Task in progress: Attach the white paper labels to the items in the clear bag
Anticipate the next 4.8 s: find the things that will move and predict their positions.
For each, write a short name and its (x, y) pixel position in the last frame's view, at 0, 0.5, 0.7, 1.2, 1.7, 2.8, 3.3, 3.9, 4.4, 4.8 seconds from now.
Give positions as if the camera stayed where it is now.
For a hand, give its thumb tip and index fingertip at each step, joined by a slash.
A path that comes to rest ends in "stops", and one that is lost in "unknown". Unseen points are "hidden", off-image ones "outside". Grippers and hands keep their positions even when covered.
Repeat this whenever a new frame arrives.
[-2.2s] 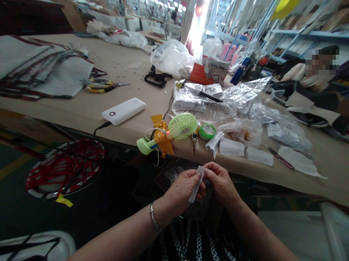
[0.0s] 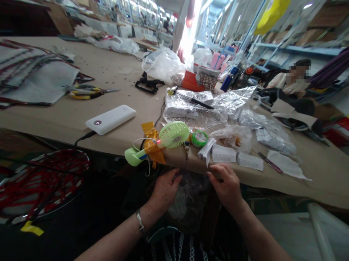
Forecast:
white paper label: hidden (207, 168) (202, 171) (199, 189) (200, 190) (200, 192) (201, 193) (195, 190) (194, 192) (197, 196)
white paper label: hidden hidden hidden hidden hidden hidden (244, 169) (192, 198) hidden hidden
left hand: (181, 177)/(184, 172) (201, 178)/(203, 180) (207, 172)/(207, 176) (207, 179)/(206, 181) (210, 178)/(211, 179) (207, 181)/(207, 183) (206, 181)/(208, 183) (203, 181)/(201, 184) (203, 179)/(201, 184) (204, 182)/(206, 187)
right hand: (209, 175)/(209, 172) (210, 177)/(209, 180) (206, 193)/(204, 197) (219, 168)/(217, 162) (216, 183)/(211, 184) (244, 175)/(244, 166) (246, 178)/(243, 176) (198, 200)/(192, 201) (198, 202)/(193, 203) (205, 182)/(204, 179)

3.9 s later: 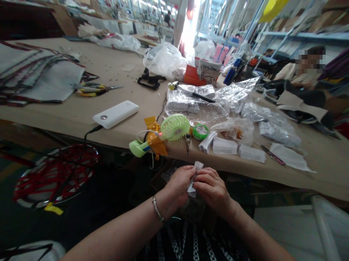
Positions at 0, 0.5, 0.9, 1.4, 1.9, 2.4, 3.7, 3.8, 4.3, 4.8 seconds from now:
white paper label: (195, 178) (194, 180) (197, 183) (195, 187) (194, 188) (191, 183) (187, 160) (187, 159) (187, 158) (186, 168)
left hand: (203, 170)/(201, 173) (202, 168)/(201, 173) (204, 171)/(206, 176) (206, 178)/(206, 184) (206, 182)/(205, 186) (203, 177)/(201, 181) (185, 159)/(189, 163) (185, 158)/(189, 162) (185, 155)/(189, 160) (183, 164)/(186, 170)
right hand: (198, 187)/(192, 188) (198, 189)/(193, 190) (205, 171)/(205, 169) (201, 176)/(196, 167) (198, 181)/(192, 171) (199, 176)/(195, 164) (191, 159)/(190, 161) (191, 158)/(190, 160) (191, 156)/(190, 158) (193, 164)/(192, 164)

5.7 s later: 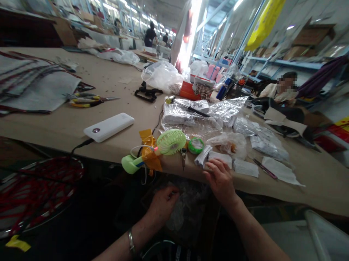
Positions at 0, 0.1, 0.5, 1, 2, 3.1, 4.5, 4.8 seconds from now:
white paper label: hidden hidden (206, 165) (197, 189) (198, 195) (196, 196) (196, 201) (197, 208)
left hand: (178, 194)/(181, 194) (179, 195)/(183, 195) (195, 188)/(196, 192) (202, 180)/(204, 181) (206, 185)/(209, 187) (201, 186)/(204, 189) (202, 188)/(207, 192) (204, 194)/(207, 199)
right hand: (207, 171)/(205, 166) (205, 174)/(203, 165) (210, 175)/(206, 174) (214, 180)/(213, 168) (203, 202)/(199, 203) (244, 181)/(239, 175) (209, 191)/(207, 183) (201, 191)/(201, 192)

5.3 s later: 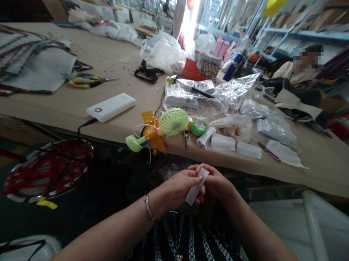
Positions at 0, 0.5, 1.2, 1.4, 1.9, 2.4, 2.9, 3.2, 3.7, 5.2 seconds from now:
white paper label: (197, 186) (192, 180) (185, 182) (187, 161) (185, 155) (185, 154) (185, 155) hidden hidden hidden
white paper label: hidden hidden hidden hidden hidden hidden hidden hidden (205, 146) (199, 183)
left hand: (207, 178)/(206, 185) (201, 172)/(202, 178) (196, 166)/(197, 175) (190, 162)/(192, 168) (184, 154)/(188, 159) (183, 152)/(186, 158) (183, 153)/(185, 159) (183, 161)/(186, 160) (191, 166)/(193, 171) (208, 170)/(211, 168)
right hand: (204, 179)/(199, 174) (201, 174)/(197, 162) (194, 163)/(194, 166) (190, 159)/(191, 162) (188, 154)/(188, 156) (188, 152)/(187, 154) (187, 154)/(187, 155) (207, 156)/(206, 152) (209, 152)/(207, 152) (205, 174)/(199, 173)

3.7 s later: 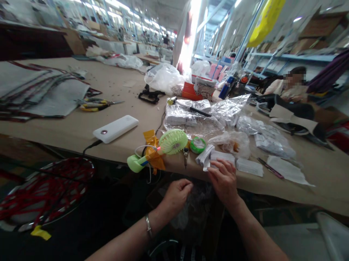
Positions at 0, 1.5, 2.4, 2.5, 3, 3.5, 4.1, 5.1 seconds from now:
white paper label: (207, 165) (203, 207) (201, 199) (202, 199) (203, 201) (197, 196) (197, 200) (192, 204)
white paper label: hidden hidden hidden hidden (243, 174) (194, 205) hidden hidden
left hand: (194, 188)/(196, 192) (211, 192)/(214, 190) (207, 188)/(208, 191) (207, 189)/(209, 192) (208, 189)/(210, 193) (203, 189)/(202, 192) (203, 188)/(207, 192) (201, 197)/(203, 199)
right hand: (212, 171)/(209, 171) (208, 196)/(202, 196) (239, 178)/(247, 165) (242, 179)/(245, 168) (244, 183)/(241, 180) (200, 209)/(195, 211) (208, 198)/(208, 189) (199, 193)/(194, 183)

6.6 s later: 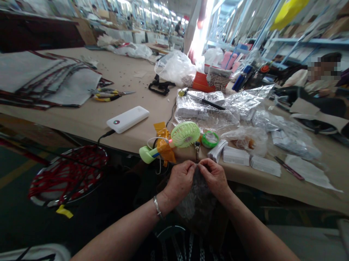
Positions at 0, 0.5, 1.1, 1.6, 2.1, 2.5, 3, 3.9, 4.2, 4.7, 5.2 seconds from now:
white paper label: hidden hidden hidden (217, 170) (207, 185) (212, 186) (216, 188) (210, 193) (205, 190) (201, 190) (203, 200)
white paper label: hidden hidden hidden hidden hidden (229, 173) (214, 194) hidden hidden hidden hidden
white paper label: hidden hidden hidden hidden hidden hidden hidden (258, 174) (201, 198) hidden hidden
left hand: (195, 167)/(198, 172) (195, 164)/(198, 171) (193, 179)/(196, 178) (215, 172)/(217, 176) (213, 177)/(214, 178) (218, 177)/(221, 180) (223, 182)/(225, 184) (216, 184)/(218, 187) (214, 185)/(214, 186) (207, 180)/(207, 186) (210, 188)/(214, 194)
right hand: (200, 166)/(199, 168) (200, 164)/(199, 166) (218, 166)/(218, 157) (219, 183)/(215, 182) (230, 169)/(229, 161) (231, 177)/(227, 176) (219, 197)/(214, 195) (258, 181)/(254, 179) (209, 199)/(203, 201) (205, 201)/(200, 203) (212, 193)/(206, 179)

